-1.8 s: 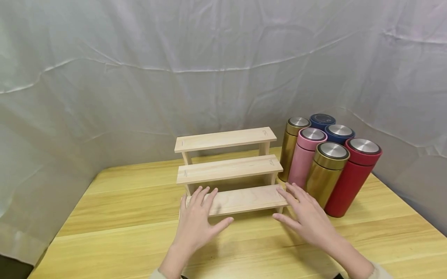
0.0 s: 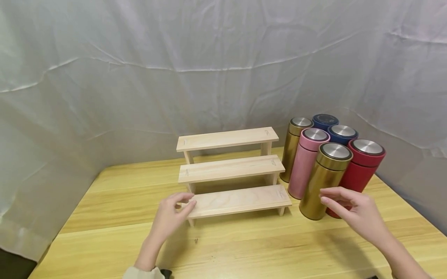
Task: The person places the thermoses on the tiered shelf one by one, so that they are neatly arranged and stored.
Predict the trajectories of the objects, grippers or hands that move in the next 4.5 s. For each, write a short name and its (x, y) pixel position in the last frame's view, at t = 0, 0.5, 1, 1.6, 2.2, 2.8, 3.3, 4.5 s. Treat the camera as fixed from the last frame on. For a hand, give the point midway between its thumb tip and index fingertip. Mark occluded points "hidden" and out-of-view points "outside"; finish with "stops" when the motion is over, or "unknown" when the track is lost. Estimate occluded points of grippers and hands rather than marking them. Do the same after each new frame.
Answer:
red thermos: (355, 179) (355, 179) (355, 179) (355, 179) (355, 179) (356, 179) (358, 181) (371, 196)
right hand: (323, 198) (343, 196) (365, 195) (379, 187) (364, 182) (350, 186) (355, 187) (370, 204)

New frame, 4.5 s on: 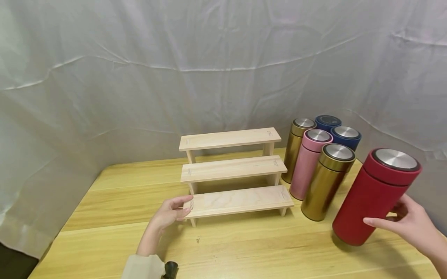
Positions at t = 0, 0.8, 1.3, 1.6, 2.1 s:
red thermos: (374, 197) (351, 194) (328, 189) (311, 183) (297, 168)
right hand: (372, 206) (347, 205) (325, 199) (309, 194) (295, 179)

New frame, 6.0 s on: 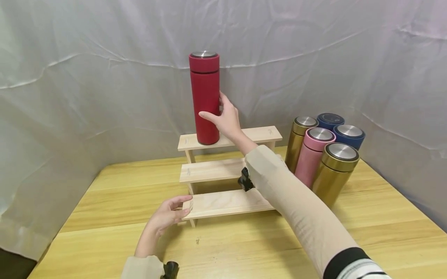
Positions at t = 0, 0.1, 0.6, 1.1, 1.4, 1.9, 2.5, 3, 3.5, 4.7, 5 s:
right hand: (209, 101) (208, 101) (207, 100) (213, 104) (217, 106) (226, 110) (239, 120) (244, 135) (257, 148) (296, 181) (305, 188)

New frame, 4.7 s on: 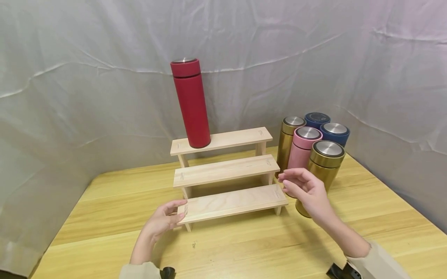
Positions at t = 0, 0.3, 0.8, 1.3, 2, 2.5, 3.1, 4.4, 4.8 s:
gold thermos: (321, 177) (321, 177) (321, 177) (321, 177) (321, 177) (320, 178) (320, 179) (320, 167) (316, 157)
right hand: (287, 179) (297, 186) (314, 197) (333, 196) (335, 181) (325, 179) (321, 181) (320, 170) (317, 160)

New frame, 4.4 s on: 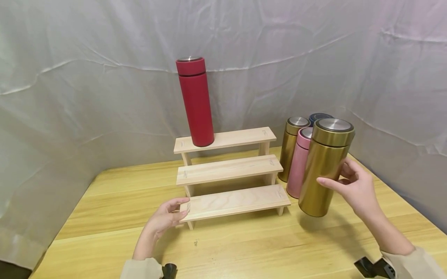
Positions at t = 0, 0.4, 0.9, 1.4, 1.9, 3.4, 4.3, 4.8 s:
gold thermos: (325, 167) (322, 158) (312, 142) (297, 126) (280, 116) (240, 98) (236, 98) (235, 99)
right hand: (324, 171) (321, 161) (310, 146) (295, 129) (281, 120) (243, 97) (241, 95) (242, 98)

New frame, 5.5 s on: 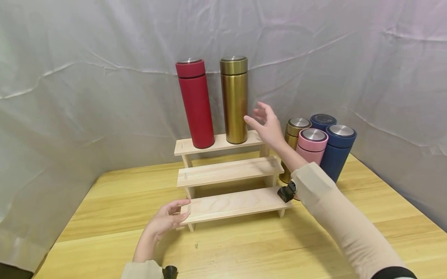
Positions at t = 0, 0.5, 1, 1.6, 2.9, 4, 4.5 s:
right hand: (253, 111) (257, 122) (264, 134) (277, 149) (319, 170) (353, 171) (350, 162)

